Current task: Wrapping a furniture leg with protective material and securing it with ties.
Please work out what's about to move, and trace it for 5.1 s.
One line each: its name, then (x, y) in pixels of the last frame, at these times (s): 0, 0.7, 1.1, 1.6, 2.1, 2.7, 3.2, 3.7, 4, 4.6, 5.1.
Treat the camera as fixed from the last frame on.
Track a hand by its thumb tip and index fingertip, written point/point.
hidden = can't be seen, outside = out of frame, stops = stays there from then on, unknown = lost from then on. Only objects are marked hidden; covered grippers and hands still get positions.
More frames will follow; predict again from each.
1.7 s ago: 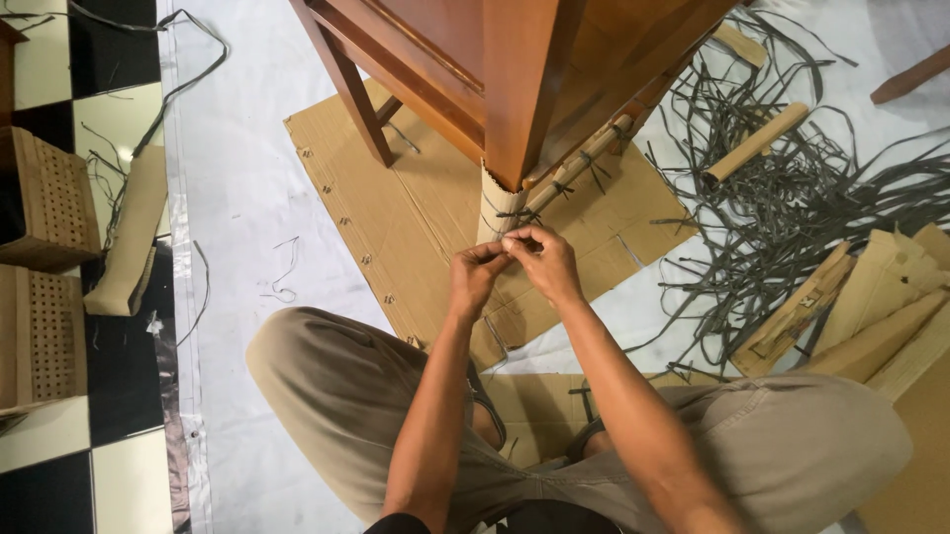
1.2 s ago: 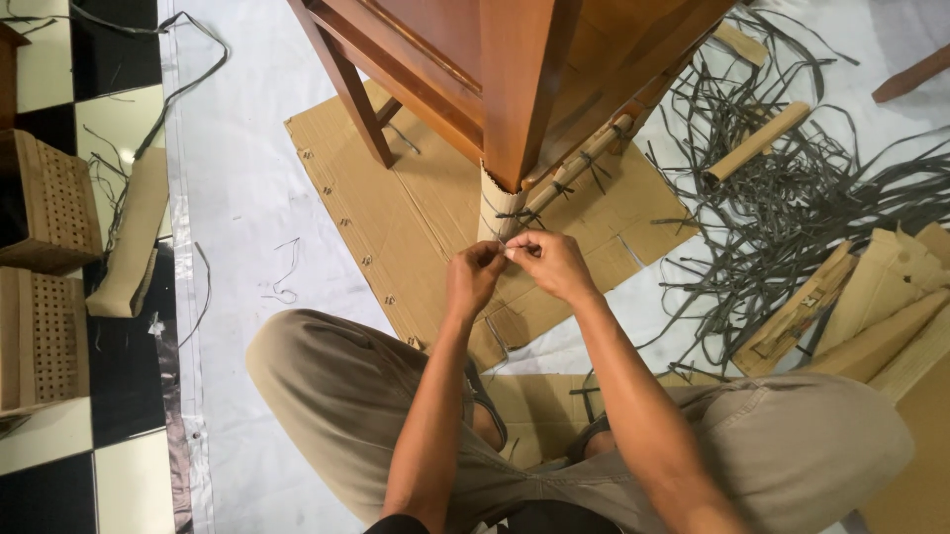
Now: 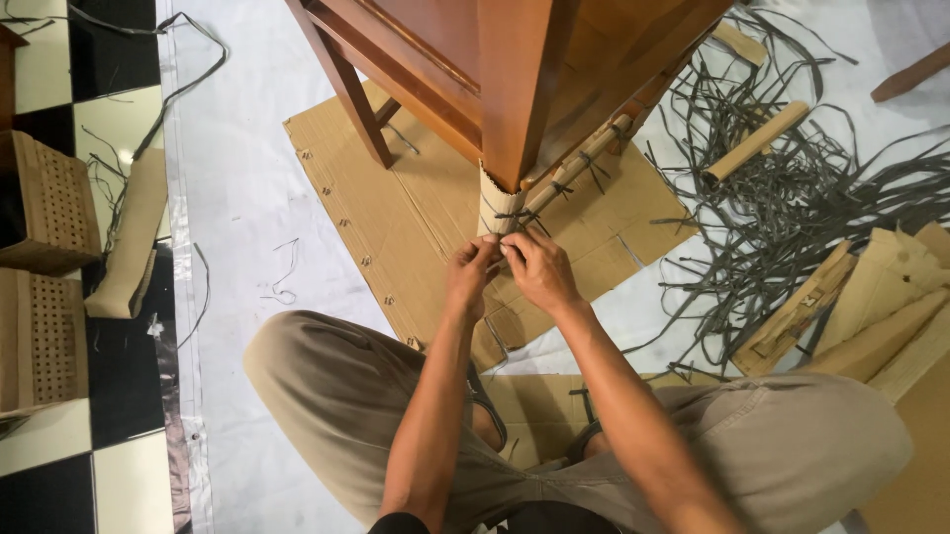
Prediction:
right hand: (507, 250)/(502, 244) (509, 247)/(504, 240) (511, 251)/(505, 243) (514, 243)/(511, 236) (525, 236)/(520, 229) (516, 249)/(512, 238) (508, 247)/(499, 234) (503, 240)/(496, 235) (502, 245)/(498, 237) (504, 247)/(498, 238) (503, 242)/(506, 239)

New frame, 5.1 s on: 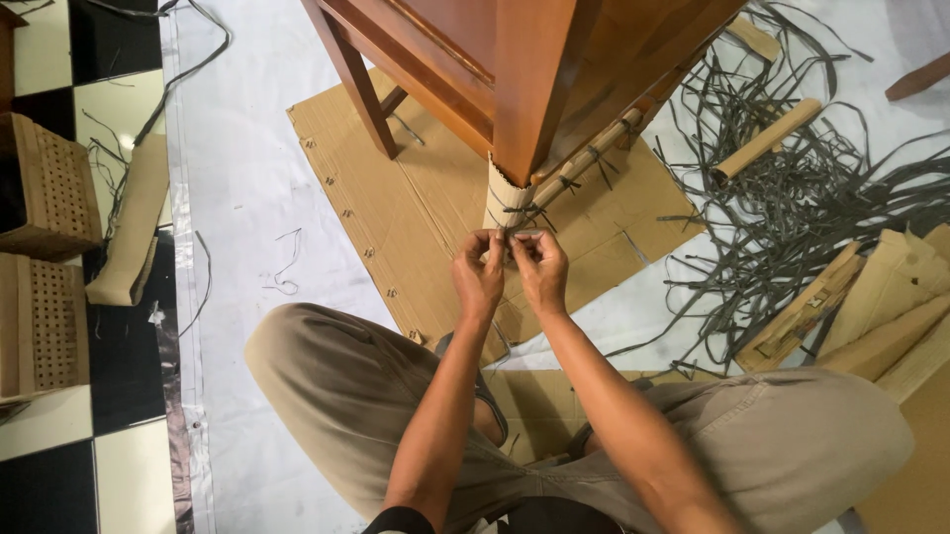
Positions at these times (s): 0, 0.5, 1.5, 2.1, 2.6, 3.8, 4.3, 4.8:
left hand: (497, 236)/(500, 239) (498, 237)/(501, 238) (498, 246)/(501, 238) (488, 231)/(490, 229) (487, 232)/(485, 229) (578, 338)/(577, 307) (583, 341)/(580, 312) (577, 339)/(573, 318)
right hand: (511, 243)/(514, 240) (511, 242)/(504, 234) (506, 249)/(502, 242) (520, 242)/(524, 234) (521, 250)/(523, 245) (666, 271)/(674, 265) (674, 239)/(690, 223) (630, 268)/(631, 270)

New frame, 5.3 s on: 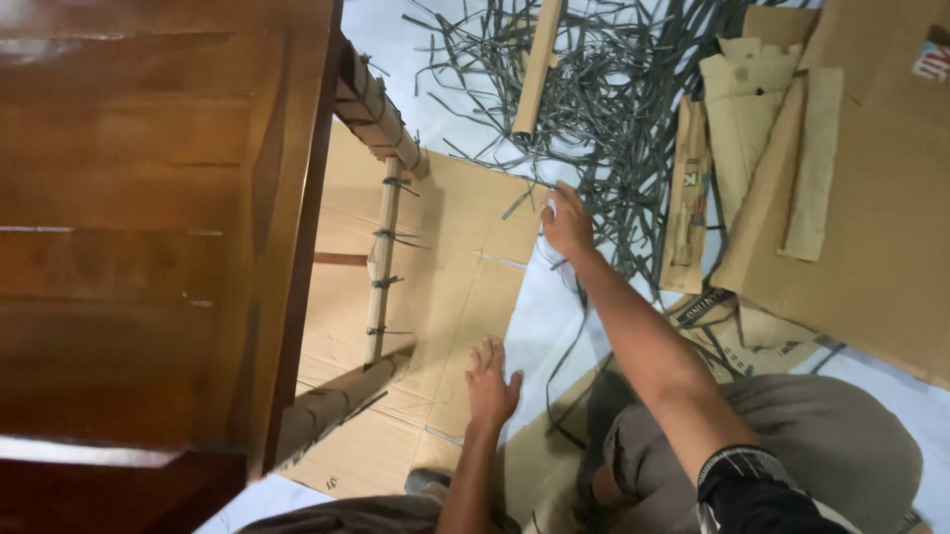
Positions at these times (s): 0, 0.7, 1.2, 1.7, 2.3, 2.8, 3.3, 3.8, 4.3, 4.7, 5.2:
short black tie strip: (543, 185) (515, 288) (478, 358) (474, 359) (424, 380) (420, 382) (358, 366) (360, 366) (381, 349) (381, 396) (392, 402)
long black tie strip: hidden (525, 272) (471, 308) (492, 306) (484, 300) stops
left hand: (520, 376)/(500, 346) (484, 348)/(478, 337) (471, 349)/(472, 350) (452, 360)/(462, 365) (413, 380)/(423, 380) (425, 377)/(421, 375) (291, 406)/(303, 377) (301, 385)/(322, 366) (344, 397)/(340, 391) (361, 396)/(366, 392) (375, 396)/(377, 397)
right hand: (547, 209)/(548, 196) (495, 317)/(489, 311) (481, 375)/(477, 365) (489, 319)/(485, 325) (489, 320)/(500, 316) (419, 368)/(418, 364) (370, 355)/(360, 352) (351, 348)/(356, 351) (382, 344)/(389, 339) (390, 390)/(389, 382) (403, 385)/(403, 376)

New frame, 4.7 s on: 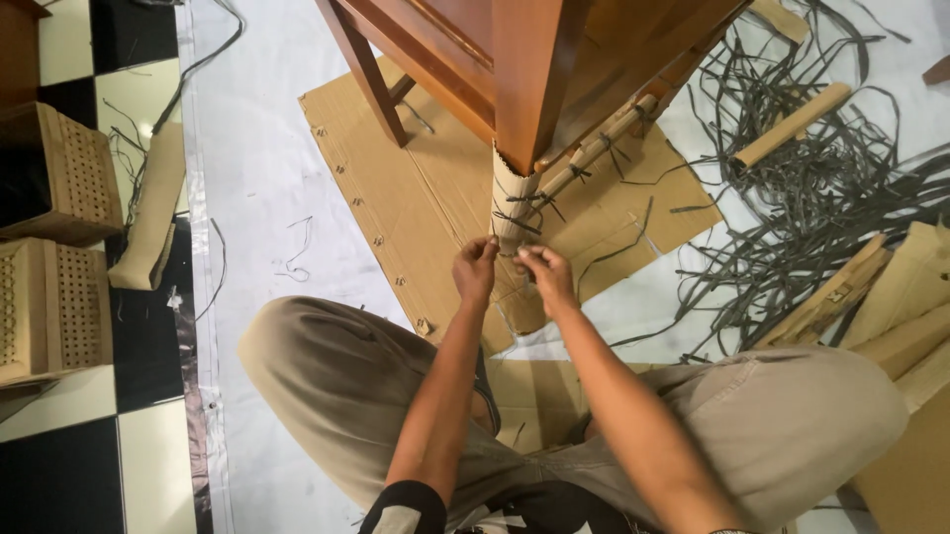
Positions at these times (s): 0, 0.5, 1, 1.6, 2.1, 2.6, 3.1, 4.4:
left hand: (495, 240)/(495, 242) (515, 243)/(513, 246) (521, 247)/(518, 248) (523, 253)/(519, 257) (524, 257)/(522, 258) (526, 265)/(523, 262) (510, 264)/(508, 250) (510, 246)/(509, 246)
right hand: (523, 251)/(522, 247) (529, 257)/(530, 253) (525, 264)/(524, 255) (519, 274)/(518, 269) (531, 257)/(533, 259) (514, 253)/(520, 247) stops

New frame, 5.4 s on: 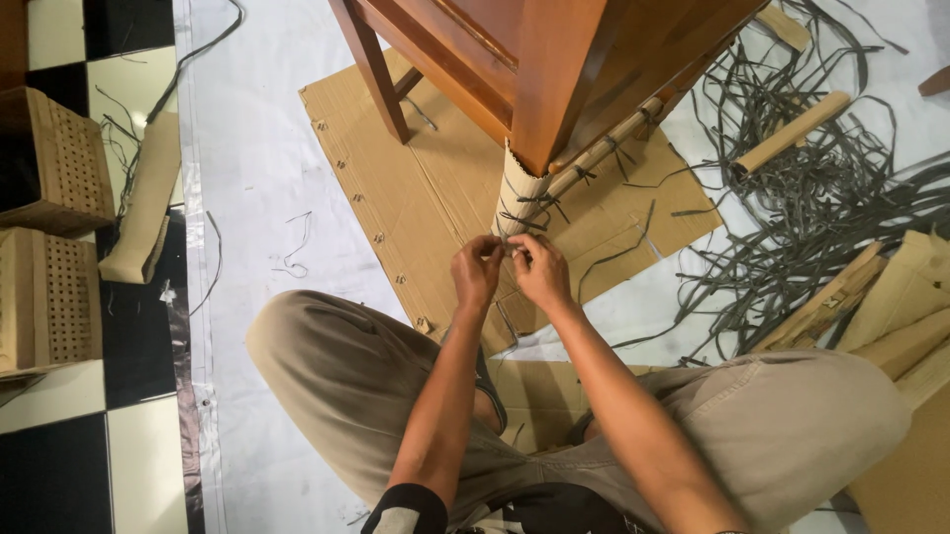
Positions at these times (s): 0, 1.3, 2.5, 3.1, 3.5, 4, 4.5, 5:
right hand: (518, 255)/(509, 243) (531, 243)/(532, 237) (516, 249)/(506, 238) stops

